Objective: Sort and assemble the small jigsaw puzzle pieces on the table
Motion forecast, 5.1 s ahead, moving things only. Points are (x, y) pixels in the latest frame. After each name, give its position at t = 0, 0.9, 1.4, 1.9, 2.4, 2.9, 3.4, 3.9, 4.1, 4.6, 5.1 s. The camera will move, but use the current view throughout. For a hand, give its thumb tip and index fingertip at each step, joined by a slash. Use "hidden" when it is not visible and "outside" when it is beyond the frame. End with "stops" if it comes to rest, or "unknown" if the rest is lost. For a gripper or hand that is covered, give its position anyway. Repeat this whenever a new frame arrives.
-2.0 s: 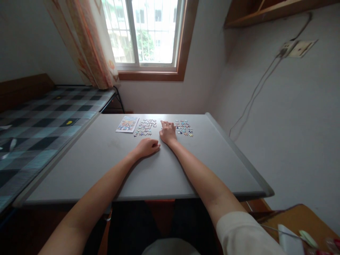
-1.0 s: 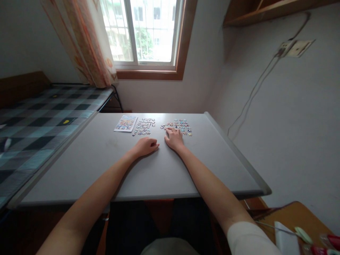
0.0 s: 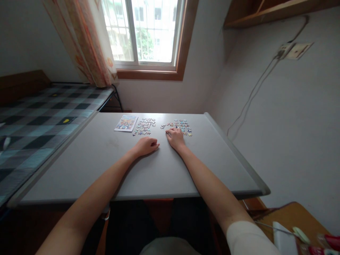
small pinkish jigsaw piece: hidden (170, 132) (168, 130) (158, 140) stops
right hand: (168, 134)/(165, 132) (168, 133)/(168, 132) (167, 130)/(167, 130) (159, 139)/(158, 139) stops

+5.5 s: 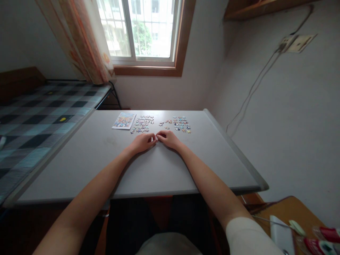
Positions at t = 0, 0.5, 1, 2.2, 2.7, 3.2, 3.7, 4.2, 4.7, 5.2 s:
small pinkish jigsaw piece: (156, 137) (156, 137) (156, 137) (156, 137) (161, 135) (159, 135) (153, 126) stops
right hand: (158, 137)/(155, 138) (158, 136)/(155, 138) (158, 137)/(155, 138) (158, 136)/(156, 137) (163, 134)/(159, 131) (160, 138)/(158, 139) (154, 133)/(152, 129) (169, 132)/(165, 124) (166, 131)/(165, 131) (165, 132)/(165, 132)

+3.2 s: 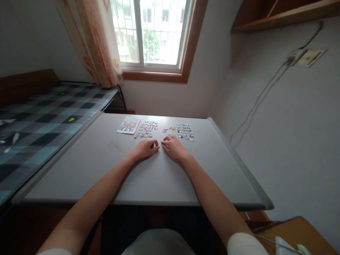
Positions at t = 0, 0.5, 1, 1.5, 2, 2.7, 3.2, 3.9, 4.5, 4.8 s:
small pinkish jigsaw piece: (162, 142) (156, 133) stops
small pale multicolored jigsaw piece: hidden hidden hidden (170, 136) (167, 139) (160, 142) stops
right hand: (162, 145)/(160, 145) (157, 139)/(155, 135) (172, 139)/(169, 131) (169, 138)/(168, 137) (168, 139)/(168, 139) (161, 143)/(159, 142) stops

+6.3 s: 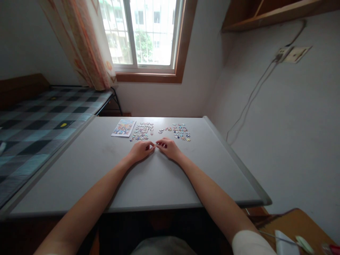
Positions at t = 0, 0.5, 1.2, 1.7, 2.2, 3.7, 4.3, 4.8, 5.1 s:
small pale multicolored jigsaw piece: (156, 145) (175, 124) (188, 123) stops
small orange patterned jigsaw piece: (171, 129) (171, 129) (171, 129) (170, 129) (169, 128) (156, 145) stops
right hand: (157, 146)/(155, 145) (177, 124)/(175, 125) (189, 124)/(189, 122) (167, 127)/(168, 127) (167, 129)/(167, 128) (159, 146)/(156, 146) stops

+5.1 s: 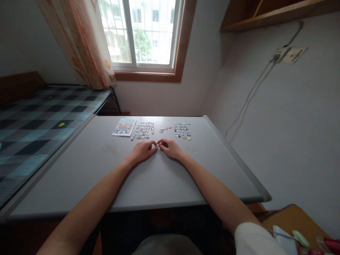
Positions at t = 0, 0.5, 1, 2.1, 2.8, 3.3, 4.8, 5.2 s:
small orange patterned jigsaw piece: (157, 145) (157, 145) (158, 144) (191, 123) (190, 125) stops
small reddish jigsaw piece: (170, 127) (170, 127) (170, 127) (170, 127) (170, 127) (170, 128) (159, 134) (158, 140)
right hand: (160, 145)/(157, 145) (160, 145)/(157, 145) (160, 146)/(157, 145) (191, 123)/(191, 123) (173, 126)/(174, 125) (171, 128)/(171, 127) (159, 136)/(158, 136) (157, 141)/(158, 141)

